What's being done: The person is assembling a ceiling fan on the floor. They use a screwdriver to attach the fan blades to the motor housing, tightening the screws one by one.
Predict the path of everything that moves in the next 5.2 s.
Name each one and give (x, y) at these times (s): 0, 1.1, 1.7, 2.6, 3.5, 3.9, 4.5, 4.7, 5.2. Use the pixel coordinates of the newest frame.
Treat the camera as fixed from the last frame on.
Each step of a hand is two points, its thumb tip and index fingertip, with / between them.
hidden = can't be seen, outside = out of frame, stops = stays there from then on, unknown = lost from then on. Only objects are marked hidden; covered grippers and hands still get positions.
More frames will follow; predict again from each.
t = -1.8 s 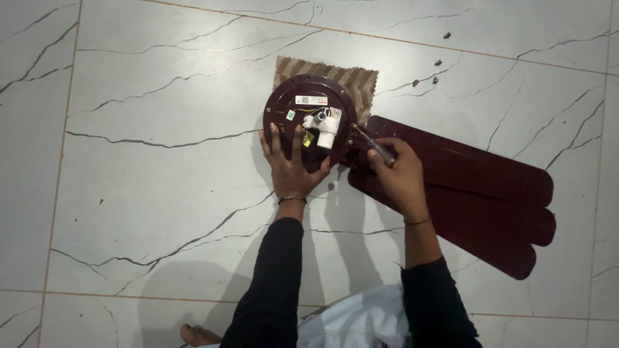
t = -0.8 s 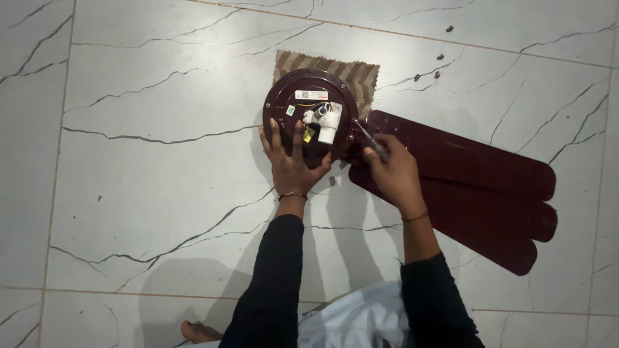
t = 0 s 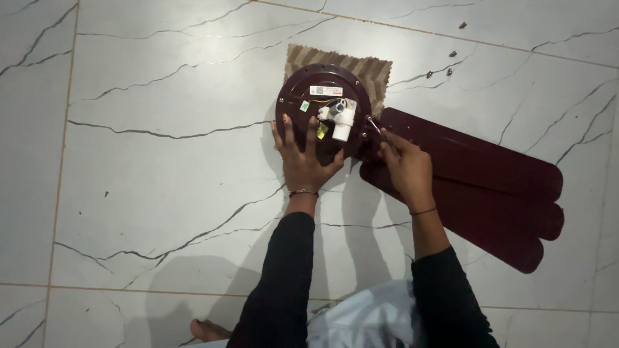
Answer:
clear-handled screwdriver: (384, 137) (381, 120) (384, 120) (388, 121) (393, 120) (393, 120) (390, 126) (388, 125) (389, 120)
right hand: (382, 143)/(384, 128) (390, 140)/(402, 131) (376, 125)/(385, 124) (388, 122)/(396, 126) (395, 118)/(388, 117) (395, 121)/(415, 129) (392, 128)/(392, 148) (386, 144)/(386, 147) (400, 131)/(409, 125)

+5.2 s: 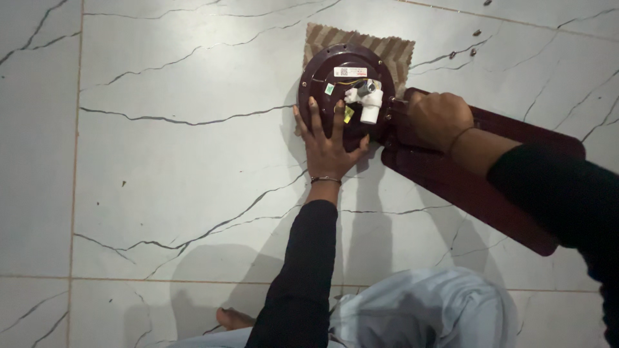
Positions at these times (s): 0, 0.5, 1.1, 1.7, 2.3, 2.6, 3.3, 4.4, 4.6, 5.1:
clear-handled screwdriver: (406, 103) (403, 114) (407, 107) (401, 101) (412, 106) (409, 106) (403, 100) (436, 134) (437, 131) (430, 108)
left hand: (367, 136)/(342, 103) (365, 135)/(339, 103) (366, 136)/(342, 103) (366, 135)/(341, 102) (367, 135)/(343, 102) (366, 134)/(344, 101) (369, 134)/(343, 102) (360, 115)/(349, 76) (412, 129)/(442, 91) (417, 110)/(437, 90)
right hand: (418, 114)/(427, 109) (403, 125)/(395, 130) (414, 119)/(423, 123) (411, 114)/(427, 107) (411, 112)/(412, 106) (413, 108)/(418, 115) (409, 114)/(425, 105) (437, 146)/(442, 131) (436, 135)/(437, 123) (428, 126)/(431, 107)

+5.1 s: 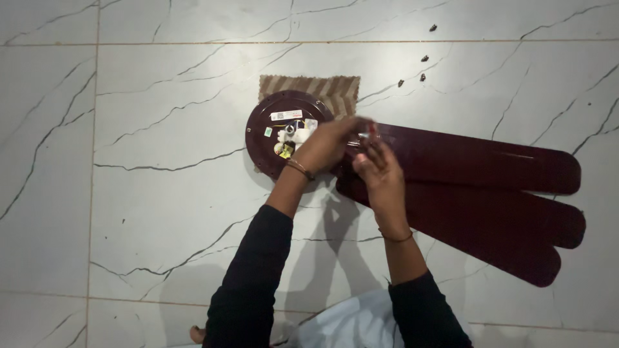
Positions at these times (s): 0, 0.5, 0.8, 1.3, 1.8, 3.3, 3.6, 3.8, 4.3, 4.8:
clear-handled screwdriver: (368, 138) (340, 107) (343, 110) (336, 117) (329, 117) hidden hidden hidden hidden hidden
left hand: (356, 141)/(371, 121) (338, 124)/(341, 95) (345, 123)/(343, 101) (359, 107)/(356, 123) (336, 102)/(344, 110) (334, 113)/(330, 93) (326, 118)/(319, 103) (326, 114)/(328, 98) (330, 130)/(321, 118) (338, 107)/(331, 102)
right hand: (364, 156)/(372, 136) (349, 177)/(372, 141) (346, 177)/(365, 143) (344, 175)/(361, 145) (347, 176)/(362, 143) (336, 171)/(365, 124) (334, 172)/(364, 125) (333, 172)/(364, 126) (333, 170)/(363, 125) (334, 166)/(359, 124)

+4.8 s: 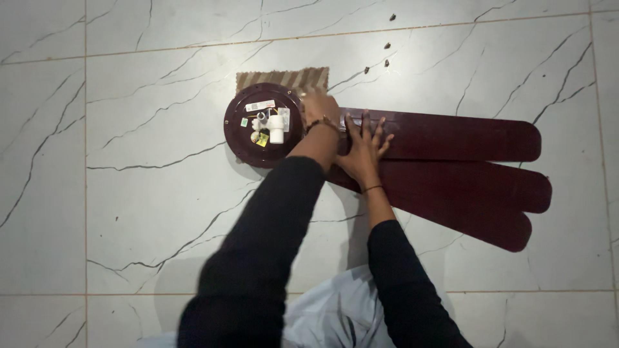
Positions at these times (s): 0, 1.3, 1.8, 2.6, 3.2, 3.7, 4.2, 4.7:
clear-handled screwdriver: hidden (314, 127) (313, 88) (336, 138) (343, 131) (340, 131) stops
left hand: (325, 100)/(318, 96) (307, 127)/(299, 131) (305, 97)/(304, 101) (328, 184)/(311, 157) (333, 175)/(314, 149) (332, 172)/(313, 148) stops
right hand: (324, 157)/(346, 114) (321, 154)/(350, 117) (338, 133)/(338, 134) (334, 140)/(339, 132) (339, 135)/(344, 124) (340, 139)/(344, 129) (337, 133)/(339, 126) (340, 134)/(341, 125)

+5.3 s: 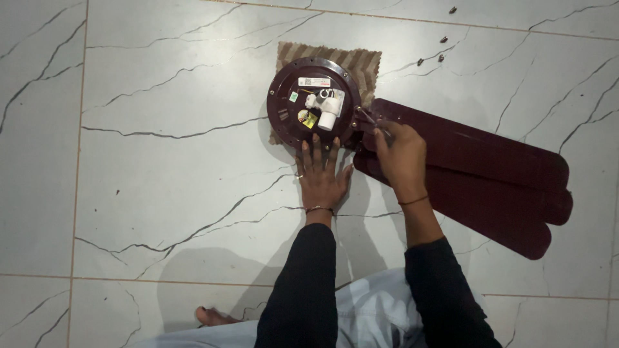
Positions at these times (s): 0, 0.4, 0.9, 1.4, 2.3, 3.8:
clear-handled screwdriver: (377, 125) (378, 124) (371, 110) (366, 107) (371, 108) hidden
right hand: (378, 129)/(381, 122) (376, 128)/(380, 120) (370, 114)/(386, 115) (373, 122)/(383, 112) (378, 111)/(382, 101) (367, 123)/(371, 113)

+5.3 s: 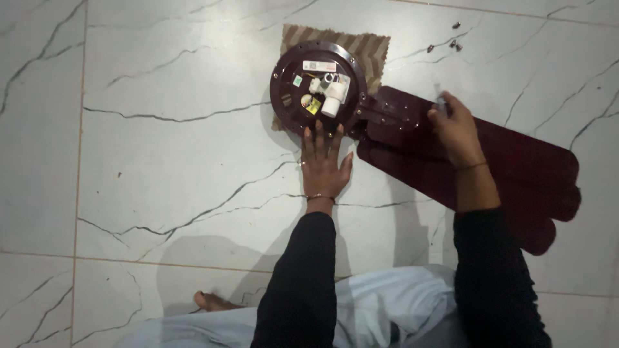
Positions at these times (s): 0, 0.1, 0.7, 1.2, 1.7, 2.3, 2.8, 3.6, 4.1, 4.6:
clear-handled screwdriver: (441, 102) (422, 108) (378, 125) (376, 120) (371, 129) (369, 126) (369, 126) (373, 115) (370, 115) (370, 98)
right hand: (431, 110)/(441, 92) (421, 117)/(426, 101) (380, 127)/(383, 120) (379, 123)/(383, 130) (371, 130)/(378, 138) (373, 129)/(378, 142) (369, 131)/(376, 148) (378, 126)/(392, 129) (370, 119)/(384, 130) (379, 124)/(404, 120)

